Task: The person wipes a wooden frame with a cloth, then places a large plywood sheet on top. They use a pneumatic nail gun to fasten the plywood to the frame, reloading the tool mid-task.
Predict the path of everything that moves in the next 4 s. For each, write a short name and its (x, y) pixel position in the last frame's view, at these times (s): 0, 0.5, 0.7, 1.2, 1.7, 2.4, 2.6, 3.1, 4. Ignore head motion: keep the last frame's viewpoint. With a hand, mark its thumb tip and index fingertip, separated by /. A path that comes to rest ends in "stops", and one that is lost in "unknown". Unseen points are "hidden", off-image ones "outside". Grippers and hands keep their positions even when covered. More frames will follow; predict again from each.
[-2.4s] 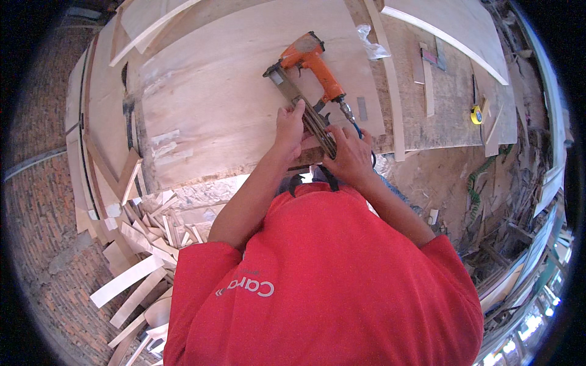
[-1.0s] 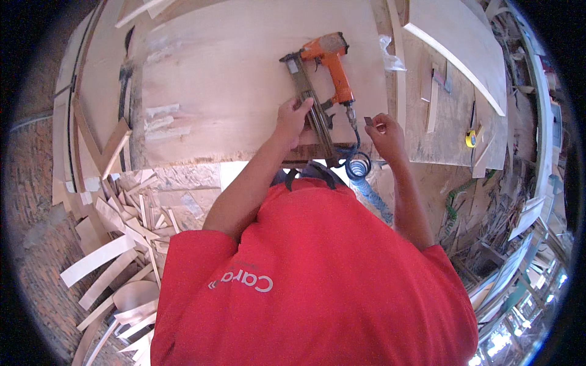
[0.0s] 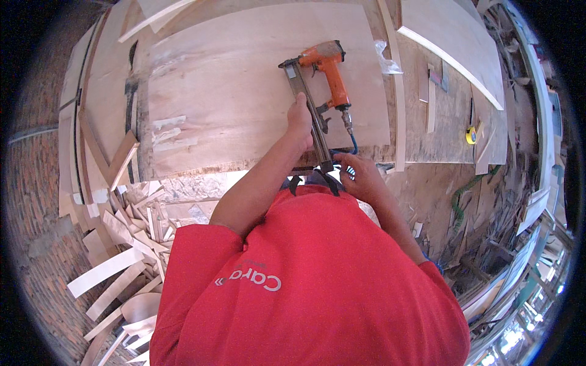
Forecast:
gray strip of nails: (349, 129) (342, 118) (311, 89) hidden hidden hidden hidden hidden hidden
left hand: (302, 93)/(314, 102) (310, 114)/(311, 108) (311, 112)/(313, 103) (313, 113)/(316, 102) (313, 112)/(316, 102) (313, 114)/(315, 105) (318, 118)/(317, 108) (315, 113)/(317, 107) (304, 97)/(313, 109)
right hand: (346, 171)/(338, 157) (344, 128)/(347, 125) (312, 90)/(319, 85) (301, 90)/(304, 84) (307, 101)/(307, 93) (338, 197)/(325, 188) (337, 194)/(324, 186) (332, 169)/(322, 149) (323, 167)/(323, 152)

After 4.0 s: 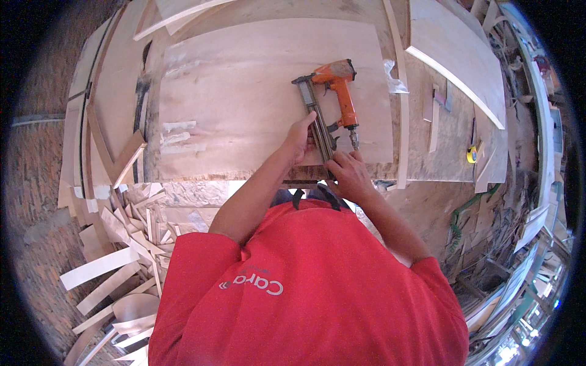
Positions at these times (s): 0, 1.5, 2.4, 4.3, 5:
left hand: (313, 112)/(321, 124) (305, 106)/(324, 117) (310, 105)/(323, 118) (307, 102)/(321, 115) (315, 115)/(317, 123)
right hand: (328, 181)/(328, 166) (325, 116)/(312, 92) (328, 117)/(327, 91) (326, 119)/(327, 97) (344, 205)/(334, 193)

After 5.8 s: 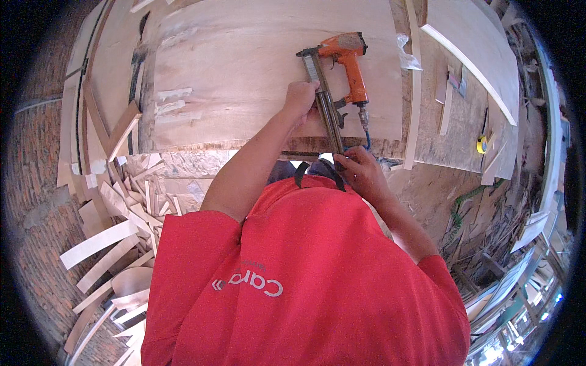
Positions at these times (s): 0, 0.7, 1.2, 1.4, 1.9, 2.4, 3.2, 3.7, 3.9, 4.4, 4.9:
left hand: (318, 81)/(320, 93) (315, 75)/(325, 88) (314, 70)/(323, 87) (316, 70)/(322, 88) (308, 68)/(321, 82) (306, 67)/(319, 81) (313, 67)/(317, 71) (318, 74)/(319, 74) stops
right hand: (342, 169)/(337, 157) (338, 163)/(332, 103) (333, 148)/(323, 95) (330, 145)/(321, 98) (334, 140)/(328, 101) (320, 145)/(325, 94) (341, 153)/(339, 118) (342, 158)/(344, 141) (343, 161)/(345, 144) (345, 162)/(348, 147) (346, 164)/(349, 151)

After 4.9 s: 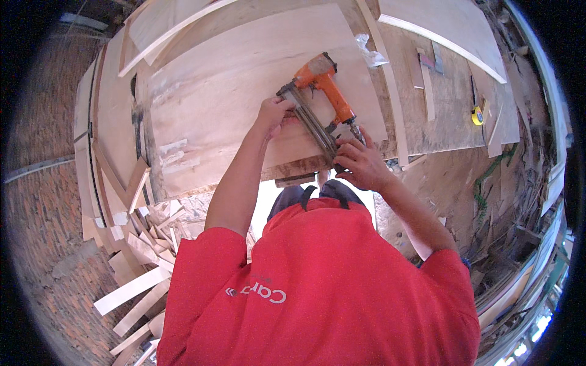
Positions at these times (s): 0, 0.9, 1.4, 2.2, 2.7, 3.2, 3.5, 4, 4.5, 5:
orange pneumatic nail gun: (316, 95) (315, 95) (316, 94) (336, 81) (340, 70) (418, 108) (440, 97) (441, 110) (407, 178) (351, 178)
left hand: (294, 102)/(295, 101) (293, 105)/(294, 104) (291, 98)/(298, 101) (301, 91)/(323, 101) (309, 77)/(330, 95) (348, 110)/(340, 107) (295, 160)/(286, 141) (288, 163)/(293, 152) (313, 156)/(322, 143) (309, 157)/(319, 142)
right hand: (339, 177)/(338, 164) (342, 172)/(326, 141) (339, 164)/(324, 130) (306, 173)/(316, 133) (325, 151)/(340, 120) (423, 130)/(417, 120) (434, 115)/(445, 98) (431, 125)/(446, 114) (398, 177)/(402, 180) (338, 183)/(349, 174)

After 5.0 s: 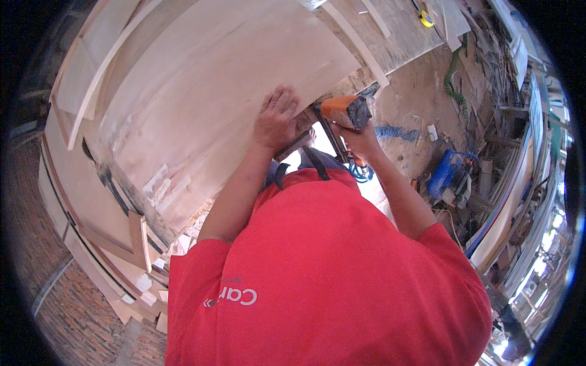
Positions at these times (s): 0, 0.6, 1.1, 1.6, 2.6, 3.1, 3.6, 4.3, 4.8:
orange pneumatic nail gun: (344, 119) (353, 115) (354, 96) (353, 94) (349, 100) (330, 132) (323, 133) (335, 114) (329, 111)
left hand: (294, 119)/(296, 100) (295, 119)/(297, 103) (297, 119)/(299, 103) (301, 121)/(299, 102) (290, 124)/(292, 105) (277, 133)/(279, 116) stops
right hand: (334, 129)/(339, 116) (341, 120)/(347, 119) (346, 103)/(354, 105) (346, 101)/(354, 103) (342, 106)/(348, 106) (321, 137)/(328, 136) (316, 137)/(323, 134) (329, 120)/(339, 124) (325, 117)/(337, 120)

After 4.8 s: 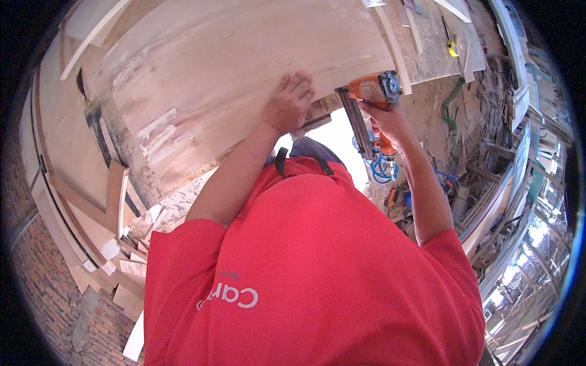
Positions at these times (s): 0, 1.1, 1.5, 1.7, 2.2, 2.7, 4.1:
orange pneumatic nail gun: (371, 99) (410, 95) (411, 40) (403, 41) (415, 51) stops
left hand: (306, 107)/(311, 91) (302, 111)/(300, 88) (213, 155)/(196, 151) (179, 180)/(164, 184) (167, 168)/(158, 165) (167, 168)/(162, 163) (183, 183)/(160, 169)
right hand: (359, 104)/(368, 109) (401, 99)/(400, 93) (410, 50)/(413, 45) (403, 50)/(408, 42) (320, 116)/(322, 110) (272, 112)/(281, 101) (280, 113)/(288, 104)

